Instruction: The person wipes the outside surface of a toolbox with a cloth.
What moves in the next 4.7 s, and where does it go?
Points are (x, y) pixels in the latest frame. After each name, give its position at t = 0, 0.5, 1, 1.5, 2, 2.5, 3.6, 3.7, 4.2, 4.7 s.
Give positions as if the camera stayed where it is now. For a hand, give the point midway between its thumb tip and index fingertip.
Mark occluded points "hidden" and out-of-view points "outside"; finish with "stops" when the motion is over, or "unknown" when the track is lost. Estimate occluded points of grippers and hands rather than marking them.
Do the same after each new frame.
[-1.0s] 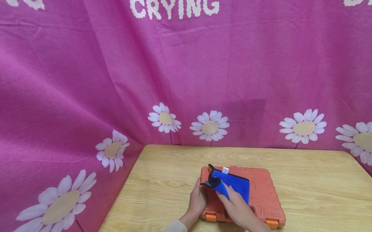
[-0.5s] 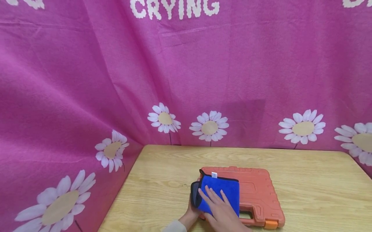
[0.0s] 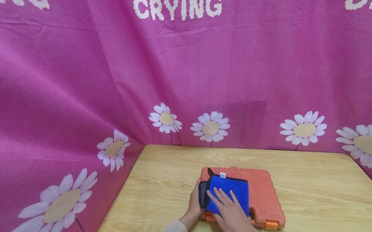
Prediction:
blue cloth with black trim: (226, 195) (239, 195) (254, 195) (271, 197) (277, 197) (270, 193) (223, 210) (224, 210) (232, 210) hidden
right hand: (210, 199) (222, 201) (236, 201) (251, 202) (256, 201) (254, 188) (208, 226) (209, 226) (218, 226) unknown

